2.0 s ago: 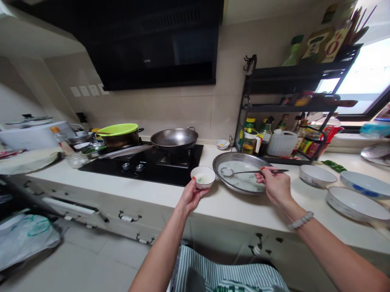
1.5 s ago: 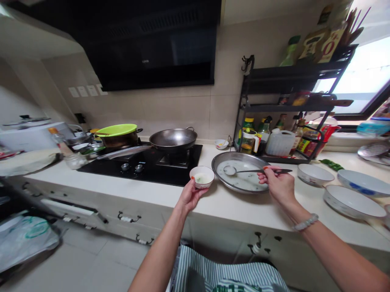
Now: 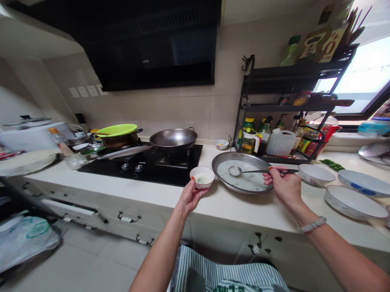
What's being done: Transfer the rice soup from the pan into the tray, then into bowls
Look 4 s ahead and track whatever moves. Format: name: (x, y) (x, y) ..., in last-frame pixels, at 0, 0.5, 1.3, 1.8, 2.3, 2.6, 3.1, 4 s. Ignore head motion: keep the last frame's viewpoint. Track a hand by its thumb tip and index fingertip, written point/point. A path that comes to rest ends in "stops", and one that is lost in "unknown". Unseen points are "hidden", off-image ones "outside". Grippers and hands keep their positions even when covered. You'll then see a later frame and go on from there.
metal ladle with dark handle: (258, 171) (258, 171) (257, 171) (248, 164) (228, 175) (231, 178) (252, 172) (258, 171)
right hand: (266, 166)/(269, 168) (267, 166)/(271, 168) (266, 165)/(270, 168) (254, 156)/(257, 161) (239, 186)/(232, 183) (241, 181)/(237, 179) (256, 169)/(258, 170) (267, 165)/(270, 168)

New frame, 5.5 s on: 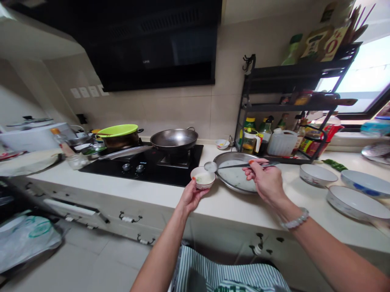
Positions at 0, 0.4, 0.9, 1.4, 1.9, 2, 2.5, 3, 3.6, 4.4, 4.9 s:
metal ladle with dark handle: (240, 165) (227, 180) (249, 169) (256, 173) (264, 172) (264, 172) (263, 172) (260, 165) (229, 175) (244, 173) (253, 172)
right hand: (247, 159)/(249, 162) (236, 186)/(231, 183) (255, 166)/(257, 168) (264, 167)/(267, 170) (273, 168)/(278, 170) (274, 168)/(278, 170) (273, 168)/(276, 170) (269, 160)/(272, 164) (236, 182)/(232, 179) (249, 170)/(250, 172) (262, 167)/(266, 168)

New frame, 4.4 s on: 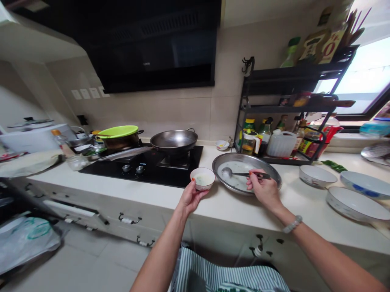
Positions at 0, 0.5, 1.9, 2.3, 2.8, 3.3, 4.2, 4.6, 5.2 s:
metal ladle with dark handle: (244, 174) (253, 173) (241, 167) (228, 179) (245, 172) (249, 175) (258, 174) (256, 170) (231, 170)
right hand: (248, 171)/(249, 173) (261, 168)/(266, 169) (247, 161)/(249, 163) (237, 187)/(232, 184) (253, 168)/(255, 170) (255, 170)/(259, 172) (267, 171)/(271, 171) (264, 165)/(269, 167) (240, 168)/(239, 168)

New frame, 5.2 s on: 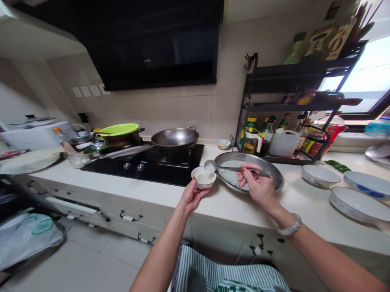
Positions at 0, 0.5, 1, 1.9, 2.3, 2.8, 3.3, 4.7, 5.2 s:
metal ladle with dark handle: (233, 169) (250, 170) (248, 177) (256, 173) (255, 172) (253, 169) (248, 165) (241, 168) (245, 172)
right hand: (242, 168)/(241, 168) (260, 171)/(258, 170) (255, 175)/(254, 176) (265, 168)/(268, 170) (265, 167)/(267, 170) (262, 164)/(264, 167) (257, 159)/(260, 163) (255, 165)/(261, 168) (249, 170)/(250, 171)

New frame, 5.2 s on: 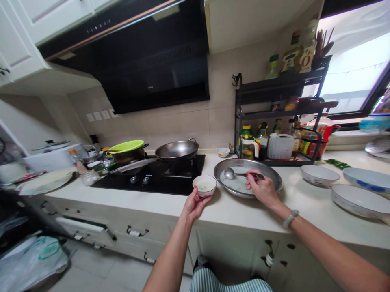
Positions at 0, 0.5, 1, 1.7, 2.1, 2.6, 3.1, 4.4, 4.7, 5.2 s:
metal ladle with dark handle: (243, 175) (248, 175) (253, 175) (251, 175) (243, 168) (227, 181) (249, 173) (252, 179) stops
right hand: (245, 173)/(247, 174) (254, 169)/(259, 171) (259, 169)/(264, 171) (258, 169)/(263, 170) (248, 162)/(252, 164) (233, 184)/(230, 182) (255, 171)/(257, 173) (259, 174)/(263, 175) stops

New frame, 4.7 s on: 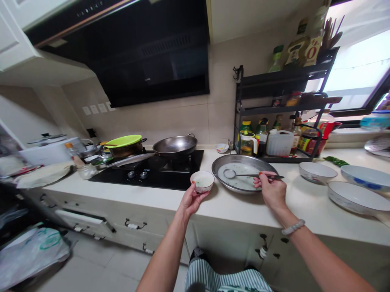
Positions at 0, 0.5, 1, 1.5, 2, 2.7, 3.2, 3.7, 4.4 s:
metal ladle with dark handle: (250, 175) (250, 175) (250, 170) (251, 171) (250, 171) (250, 171) (238, 168) (226, 174) (231, 172)
right hand: (257, 171)/(261, 173) (258, 170)/(262, 172) (259, 167)/(263, 168) (258, 167)/(262, 169) (258, 167)/(262, 169) (258, 166)/(262, 167) (244, 161)/(247, 164) (230, 178)/(231, 175) (239, 166)/(244, 169)

